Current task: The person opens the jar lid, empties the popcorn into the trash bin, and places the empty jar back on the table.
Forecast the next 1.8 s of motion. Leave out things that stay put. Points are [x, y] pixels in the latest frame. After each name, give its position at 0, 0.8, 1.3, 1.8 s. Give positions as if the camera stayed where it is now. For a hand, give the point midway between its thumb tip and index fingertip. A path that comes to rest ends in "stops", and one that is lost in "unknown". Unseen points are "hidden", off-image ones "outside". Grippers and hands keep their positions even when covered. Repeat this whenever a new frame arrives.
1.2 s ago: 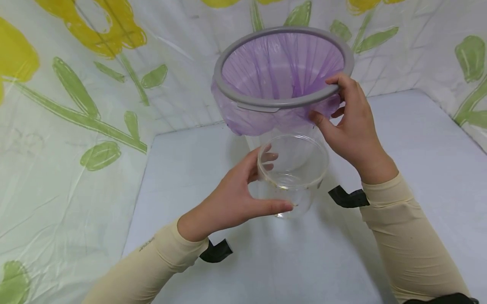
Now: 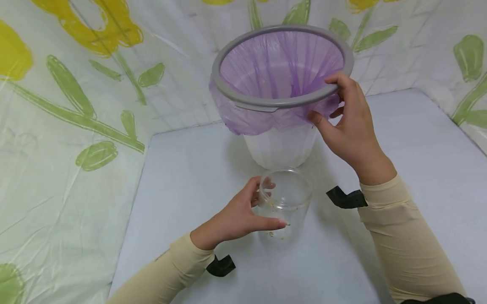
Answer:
clear plastic jar: [283, 203] [285, 209] [285, 211] [280, 213]
left hand: [275, 202] [277, 208] [277, 211] [273, 214]

